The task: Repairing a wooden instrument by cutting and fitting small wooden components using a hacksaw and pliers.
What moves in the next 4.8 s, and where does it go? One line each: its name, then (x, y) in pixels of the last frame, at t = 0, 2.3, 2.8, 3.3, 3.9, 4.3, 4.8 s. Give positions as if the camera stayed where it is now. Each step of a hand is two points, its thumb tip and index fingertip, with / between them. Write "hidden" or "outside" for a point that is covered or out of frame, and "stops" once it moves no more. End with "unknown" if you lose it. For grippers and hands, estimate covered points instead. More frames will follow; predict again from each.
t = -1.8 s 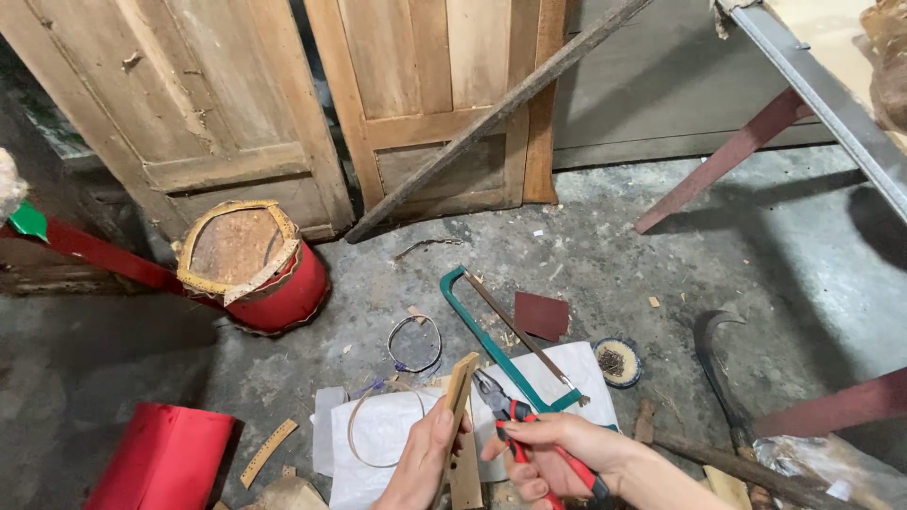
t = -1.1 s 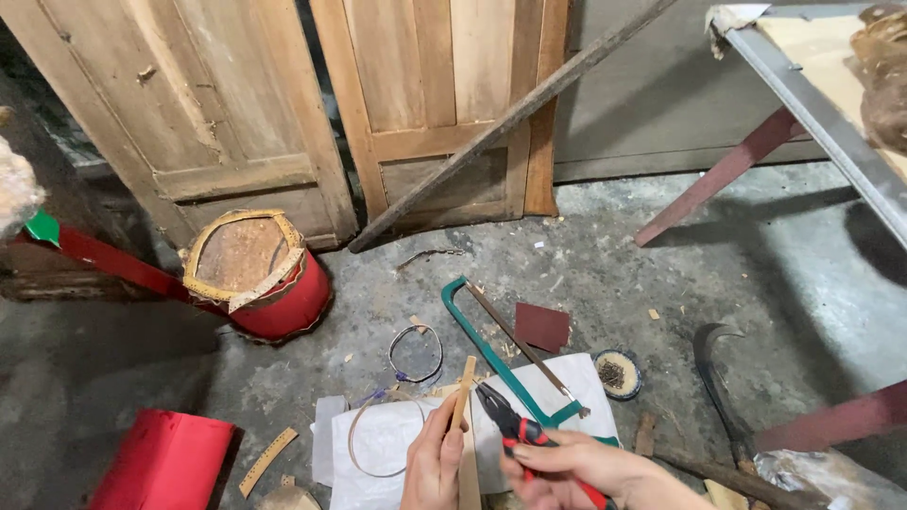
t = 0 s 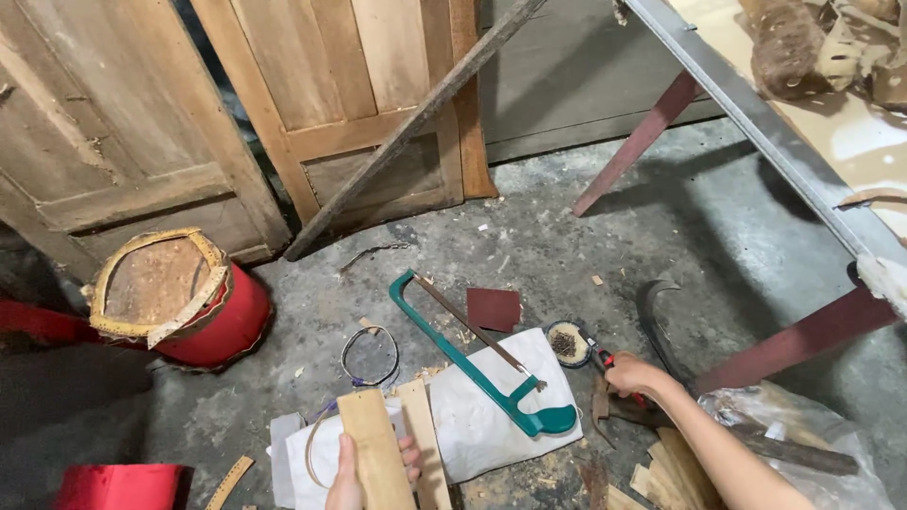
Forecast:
red and black pliers: (605, 363) hidden hidden hidden (477, 338) (467, 394) (434, 451)
plain brown wooden slat: (374, 450) (475, 468) stops
dark-streaked wooden slat: hidden outside outside outside (417, 374) (399, 395) (367, 456)
left hand: (344, 436)/(397, 433) outside outside outside (379, 431)/(403, 408) (404, 413)/(374, 366) (348, 426)/(394, 411)

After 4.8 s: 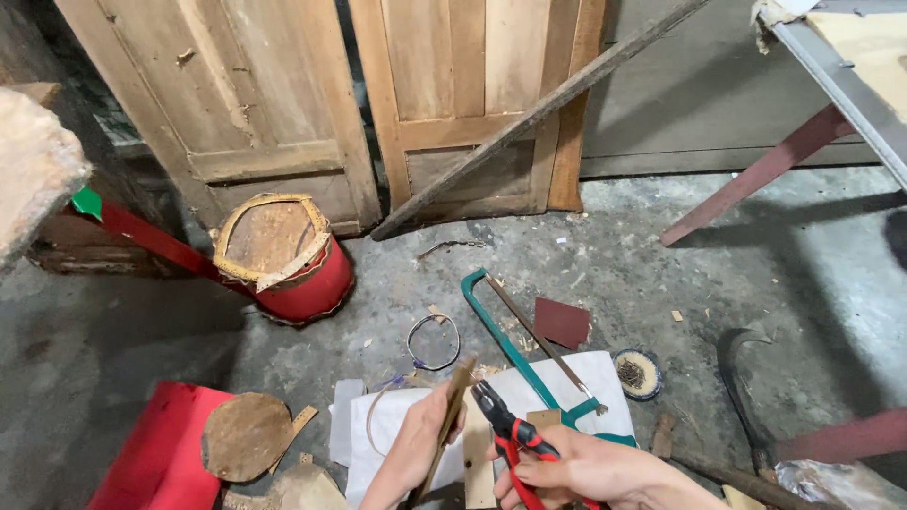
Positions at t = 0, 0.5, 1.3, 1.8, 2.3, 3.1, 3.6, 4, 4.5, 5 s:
red and black pliers: (512, 433) (508, 434) (515, 436) (531, 422) (552, 421) (579, 471) (668, 455) (685, 394) (643, 450) outside
dark-streaked wooden slat: (448, 422) (453, 401) (462, 399) (473, 391) (486, 389) (515, 413) (359, 394) (427, 434) (458, 462) (461, 465)
left hand: (438, 389)/(474, 389) (441, 404)/(464, 419) (450, 408)/(478, 399) (464, 408)/(472, 397) (476, 417)/(479, 392) (502, 438)/(501, 390) (337, 370)/(380, 350) (416, 395)/(454, 410) (445, 418)/(452, 425) outside
right hand: (516, 466)/(491, 460) (504, 458)/(483, 468) (509, 458)/(489, 474) (530, 448)/(545, 426) (549, 454)/(556, 434) (591, 497)/outside (646, 471)/(660, 444) (699, 422)/(700, 425) (649, 476)/(646, 492) outside

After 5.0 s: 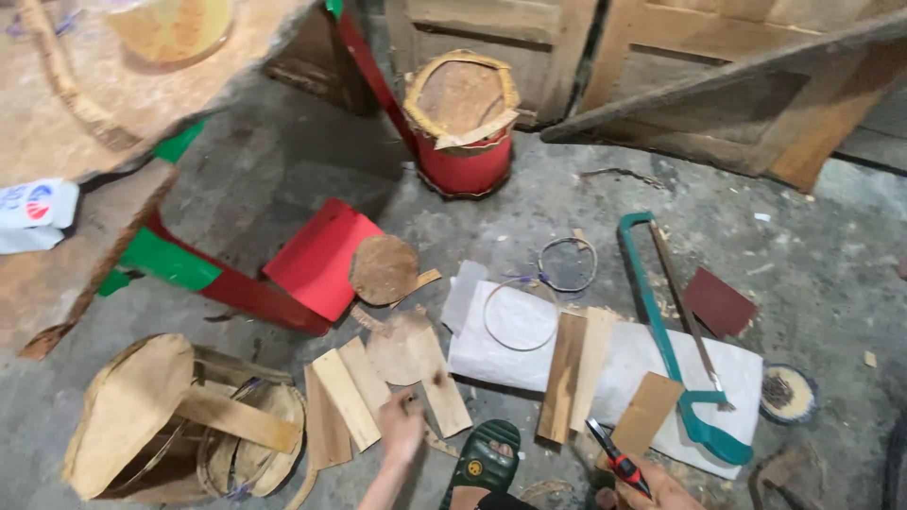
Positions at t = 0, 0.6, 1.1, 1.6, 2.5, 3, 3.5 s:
red and black pliers: (621, 465) (628, 473) (637, 425) (679, 416) (669, 409) (667, 465) (699, 434)
pale yellow wooden slat: (346, 398) (346, 389) (528, 335) (615, 355) (615, 361) (502, 273) (629, 358)
left hand: (420, 393)/(419, 386) (356, 390)/(336, 400) (516, 363)/(516, 363) (580, 372)/(621, 335) (590, 367)/(603, 348) (484, 270)/(510, 288) (600, 364)/(616, 352)
right hand: (611, 479)/(600, 470) (632, 472)/(623, 458) (624, 444)/(614, 443) (679, 438)/(630, 417) (660, 431)/(675, 423) (697, 467)/(667, 465) (693, 479)/(644, 446)

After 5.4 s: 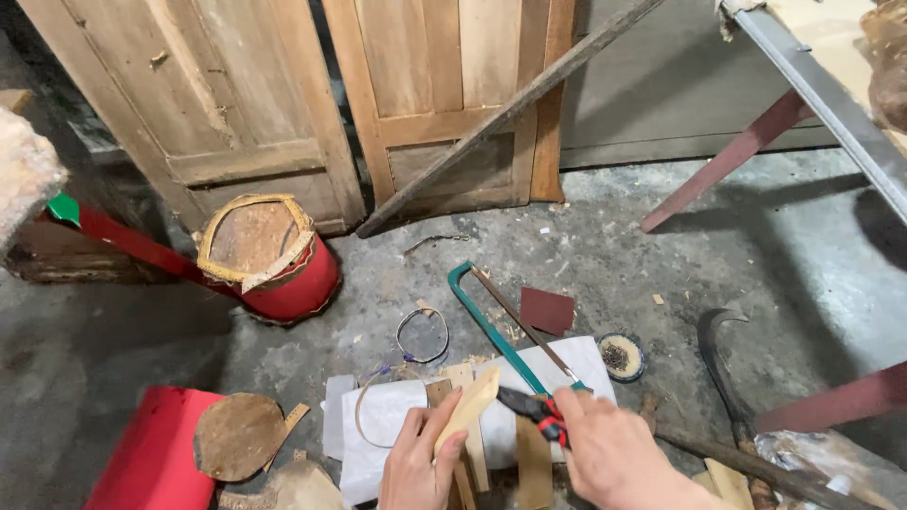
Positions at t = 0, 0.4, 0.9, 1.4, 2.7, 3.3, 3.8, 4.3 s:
red and black pliers: (546, 415) (547, 436) (640, 427) (655, 375) (532, 488) stops
pale yellow wooden slat: (466, 411) (473, 403) (335, 401) (399, 398) (389, 452) stops
pale wooden slat with dark knot: hidden hidden hidden hidden outside outside (385, 487) (430, 475)
left hand: (460, 436)/(459, 395) (454, 429)/(462, 389) (311, 406)/(361, 412) (361, 376)/(415, 384) (362, 497)/(335, 481) outside (382, 484)/(386, 479) outside
right hand: (561, 464)/(552, 424) (554, 460)/(549, 476) (621, 445)/(615, 427) (670, 396)/(661, 410) (525, 506)/(512, 500) outside/(513, 502) (521, 509)/(511, 500) (522, 503)/(514, 498)

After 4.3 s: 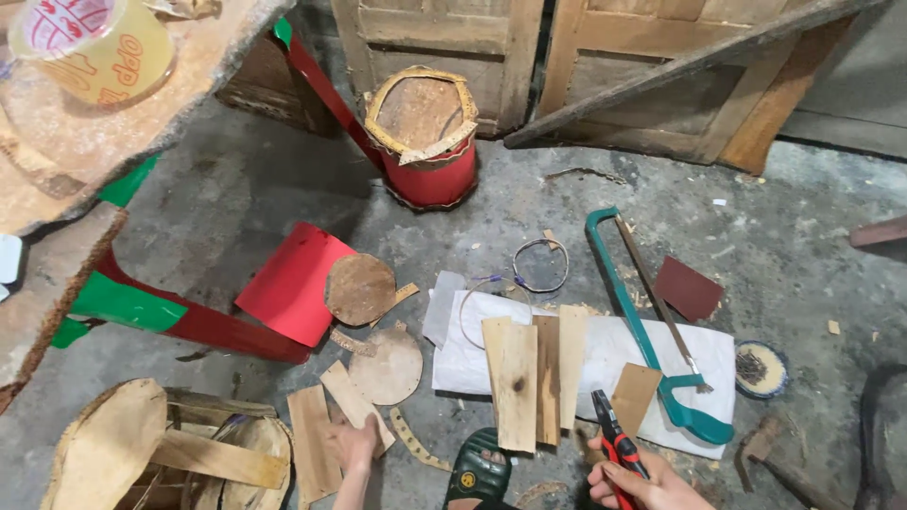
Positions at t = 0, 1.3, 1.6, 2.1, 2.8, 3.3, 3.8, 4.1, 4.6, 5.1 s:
red and black pliers: (618, 446) (634, 418) (637, 420) (638, 393) (708, 425) (794, 401) (741, 404) (621, 434) stops
light tan wooden slat: (356, 405) (539, 381) (537, 384) (548, 390) (406, 285) (515, 319) (539, 296) (605, 285) (637, 285) (666, 290)
left hand: (369, 411)/(344, 416) (519, 405)/(533, 368) (512, 410)/(527, 371) (531, 410)/(542, 380) (412, 308)/(433, 327) (498, 347)/(499, 374) (515, 301)/(551, 328) (566, 291)/(593, 318) (602, 313)/(620, 295) (619, 327)/(631, 288)
right hand: (606, 458)/(592, 448) (634, 448)/(597, 424) (627, 443)/(600, 440) (677, 432)/(661, 388) (754, 468)/(725, 427) (798, 418)/(791, 429) (737, 417)/(728, 410) (627, 471)/(597, 454) (615, 452)/(593, 445) (619, 462)/(598, 457)

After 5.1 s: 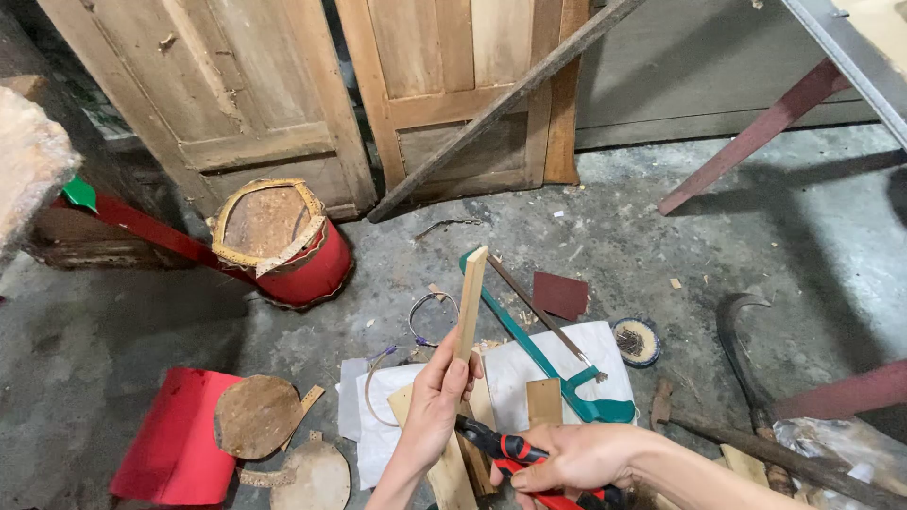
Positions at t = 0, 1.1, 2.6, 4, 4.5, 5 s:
red and black pliers: (510, 452) (517, 449) (672, 361) (545, 449) (548, 448) hidden
light tan wooden slat: (469, 319) (483, 310) (444, 412) (465, 452) stops
left hand: (461, 361)/(470, 320) (479, 363)/(486, 316) (430, 410)/(442, 418) unknown
right hand: (510, 484)/(497, 487) (521, 505)/(530, 499) (687, 379)/(684, 386) (538, 468)/(524, 451) (539, 465)/(528, 450) unknown

